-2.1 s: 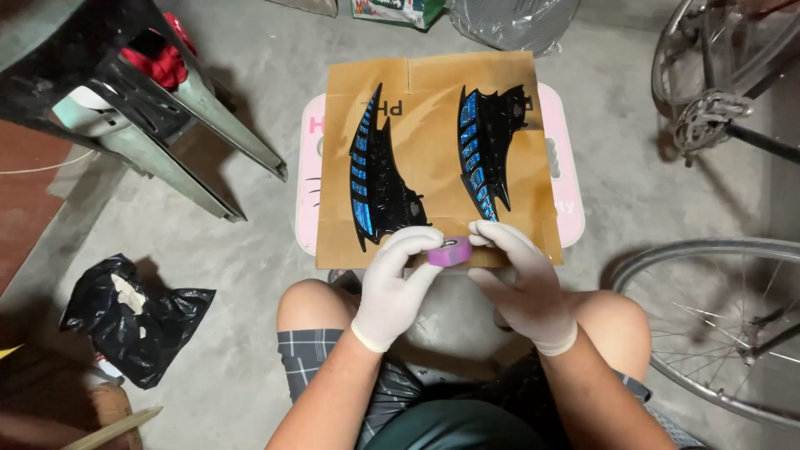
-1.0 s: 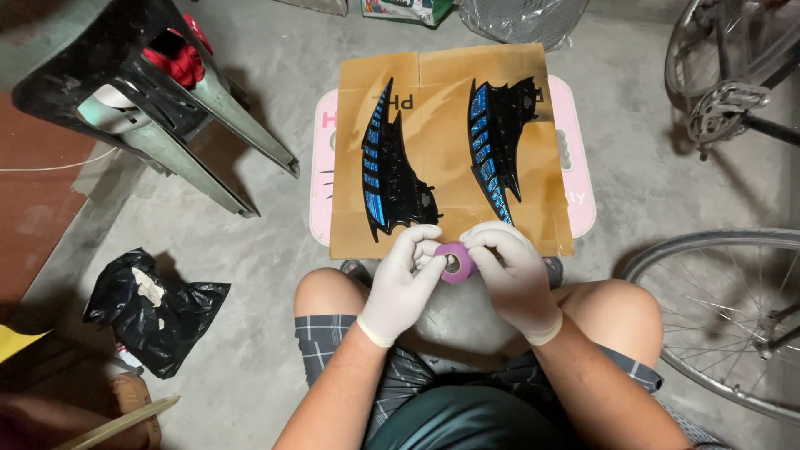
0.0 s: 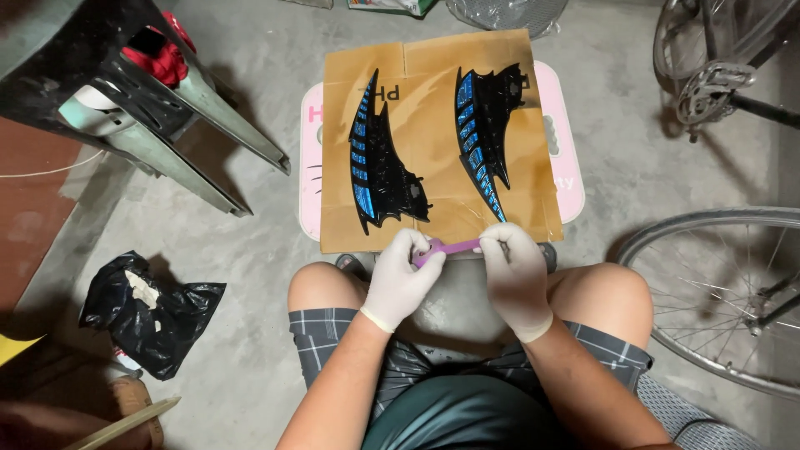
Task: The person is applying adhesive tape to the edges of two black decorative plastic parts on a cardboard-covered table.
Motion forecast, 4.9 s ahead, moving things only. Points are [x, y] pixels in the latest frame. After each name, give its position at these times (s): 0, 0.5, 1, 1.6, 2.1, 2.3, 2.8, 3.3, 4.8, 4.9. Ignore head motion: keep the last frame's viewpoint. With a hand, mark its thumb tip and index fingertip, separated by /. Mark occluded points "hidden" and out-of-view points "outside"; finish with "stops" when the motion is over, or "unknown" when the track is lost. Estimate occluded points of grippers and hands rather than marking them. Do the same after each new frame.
purple tape roll: [428, 255] [431, 295] [432, 296] [421, 291] [411, 290] [419, 292] [422, 299] [423, 298] hidden hidden
small piece of purple tape: hidden hidden hidden hidden hidden [565, 216] [555, 217] [545, 217] hidden [551, 218]
left hand: [438, 257]/[424, 254] [445, 292]/[444, 293] [441, 294]/[437, 296] [434, 290]/[432, 290] [429, 286]/[434, 289] [434, 291]/[434, 295] [435, 300]/[431, 304] [437, 299]/[433, 303] [464, 228]/[469, 200] [467, 229]/[469, 197]
right hand: [489, 240]/[480, 245] [469, 275]/[465, 287] [446, 289]/[431, 269] [446, 291]/[443, 295] [514, 255]/[514, 255] [572, 220]/[586, 184] [542, 217]/[550, 195] [541, 216]/[567, 195] [544, 231]/[531, 219] [546, 230]/[534, 218]

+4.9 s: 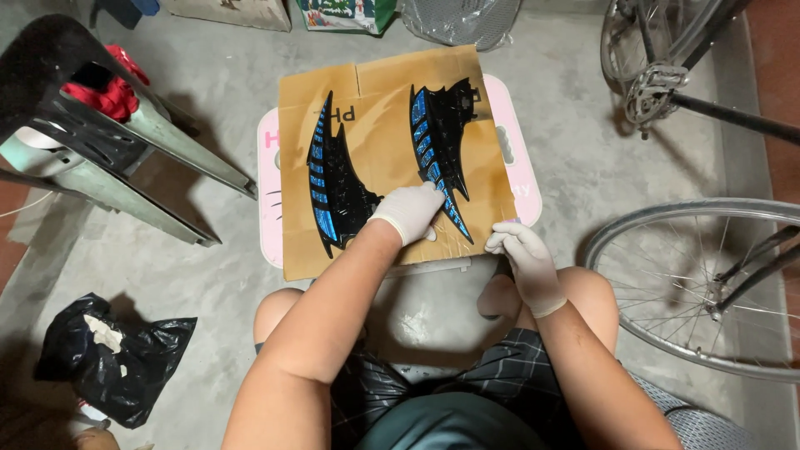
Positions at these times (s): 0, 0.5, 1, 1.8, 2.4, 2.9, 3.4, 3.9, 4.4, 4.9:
white latex glove: hidden [519, 227] [432, 252] [254, 321] [511, 194] [494, 154] [488, 148] stops
white latex glove: hidden hidden hidden hidden hidden hidden [334, 267] [371, 273] [577, 190] [476, 296]
left hand: [432, 242]/[432, 210] [492, 289]/[493, 279] [391, 233]/[398, 238] [263, 282]/[266, 284] [334, 280]/[342, 286] [363, 296]/[374, 291] [297, 239]/[338, 208] [367, 241]/[372, 225] [384, 409]/[424, 366] [462, 309]/[469, 300]
right hand: [508, 238]/[495, 227] [549, 184]/[522, 170] [428, 220]/[422, 207] [409, 274]/[397, 276] [523, 171]/[525, 163] [510, 132]/[507, 133] [381, 304]/[381, 304] [396, 275]/[403, 265] [589, 211]/[582, 216] [494, 289]/[494, 303]

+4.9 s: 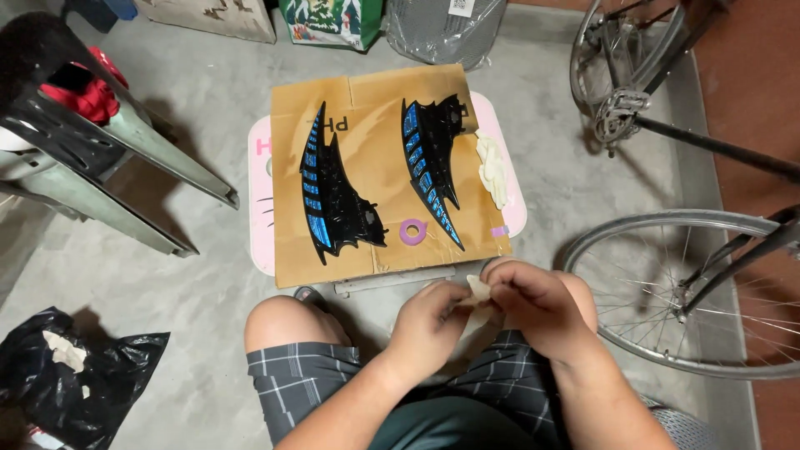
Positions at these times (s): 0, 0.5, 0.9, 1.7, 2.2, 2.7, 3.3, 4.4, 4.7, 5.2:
purple tape roll: [412, 231] [412, 231] [412, 231] [412, 231] [412, 231] [412, 231] [412, 231] [405, 208] [413, 215] [475, 175]
white latex glove: [478, 295] [505, 214] [478, 173] [481, 167] stops
left hand: [463, 309]/[469, 299] [461, 284]/[450, 255] [407, 322]/[410, 305] [280, 366]/[260, 332] unknown
right hand: [495, 287]/[496, 301] [512, 207]/[517, 193] [490, 152]/[501, 142] [579, 336]/[587, 313] unknown

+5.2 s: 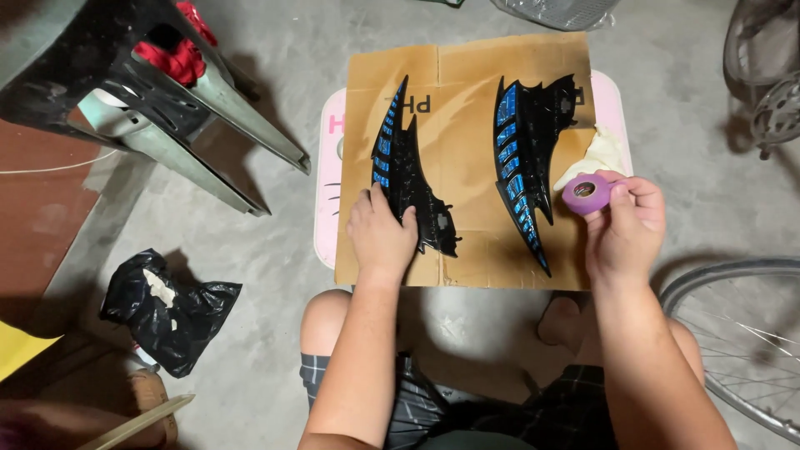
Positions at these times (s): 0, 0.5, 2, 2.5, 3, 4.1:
purple tape roll: [585, 193] [582, 193] [493, 239] [493, 268] [467, 268] hidden
black plastic wing with blue stripes: [405, 175] [404, 173] [396, 171] [398, 169] [403, 168] [430, 189]
left hand: [410, 209]/[375, 185] [407, 205]/[374, 180] [499, 253]/[484, 239] [389, 202]/[361, 196] [389, 197]/[368, 194] [405, 288]/[367, 227]
right hand: [619, 186]/[621, 188] [618, 186]/[619, 185] [534, 219]/[529, 227] [497, 230]/[491, 226] [463, 236]/[454, 229] [472, 311]/[471, 312]

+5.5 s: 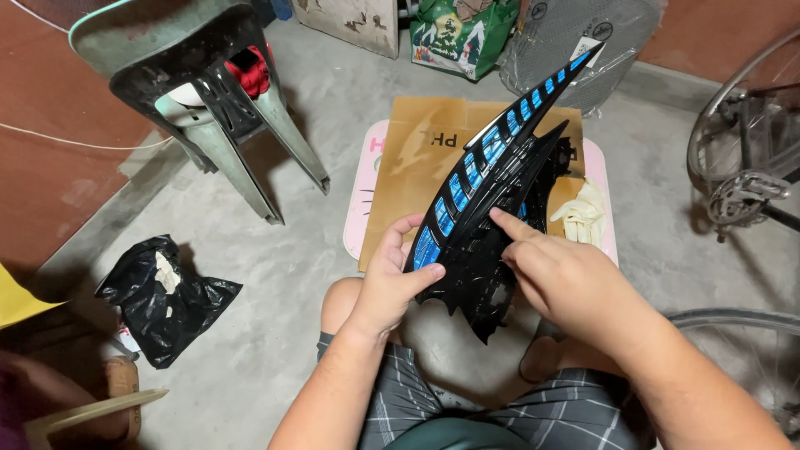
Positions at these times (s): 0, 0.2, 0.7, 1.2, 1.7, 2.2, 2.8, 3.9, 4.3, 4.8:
purple tape roll: hidden hidden hidden hidden hidden hidden [574, 254] [496, 291] [469, 294] [456, 283]
black plastic wing with blue stripes: [488, 200] [489, 205] [485, 205] [484, 207] [485, 209] [481, 216] [465, 215] [434, 200] [437, 206] [430, 208]
left hand: [443, 269]/[425, 219] [444, 272]/[427, 222] [442, 274]/[424, 224] [443, 277]/[424, 226] [442, 281]/[424, 226] [440, 283]/[423, 229] [418, 271]/[413, 227] [407, 232]/[394, 199] [412, 227]/[404, 199] [450, 268]/[450, 256]
right hand: [518, 271]/[517, 266] [514, 274]/[512, 273] [510, 309]/[498, 305] [494, 317]/[485, 318] [495, 290]/[494, 287] [528, 255]/[529, 254] [585, 212]/[582, 215] [500, 257]/[497, 253] [482, 266]/[479, 266] [477, 263]/[477, 261]

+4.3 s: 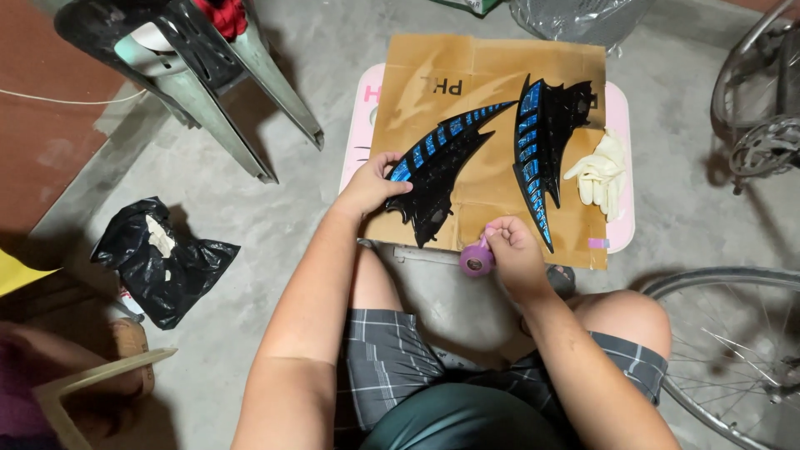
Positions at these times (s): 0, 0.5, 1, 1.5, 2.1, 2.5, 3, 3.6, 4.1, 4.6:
purple tape roll: [475, 261] [461, 250] [450, 278] [443, 283] [439, 278] [437, 275] [434, 272] [465, 242] [491, 218] hidden
small piece of purple tape: hidden hidden hidden hidden hidden hidden hidden [540, 246] [493, 222] [453, 202]
left hand: [412, 187]/[403, 156] [454, 234]/[455, 220] [452, 276]/[469, 270] [455, 279]/[455, 275] [454, 283]/[453, 282] [455, 284]/[455, 282] [444, 272]/[448, 267] [508, 236]/[503, 212] [398, 191]/[383, 176] [403, 193]/[388, 178]
right hand: [489, 230]/[485, 229] [483, 226]/[483, 223] [477, 245]/[477, 240] [484, 270]/[488, 270] [465, 281]/[463, 279] [465, 283]/[464, 283] [468, 298]/[460, 296] [538, 252]/[549, 225] [505, 253]/[504, 250] [453, 199]/[452, 197]

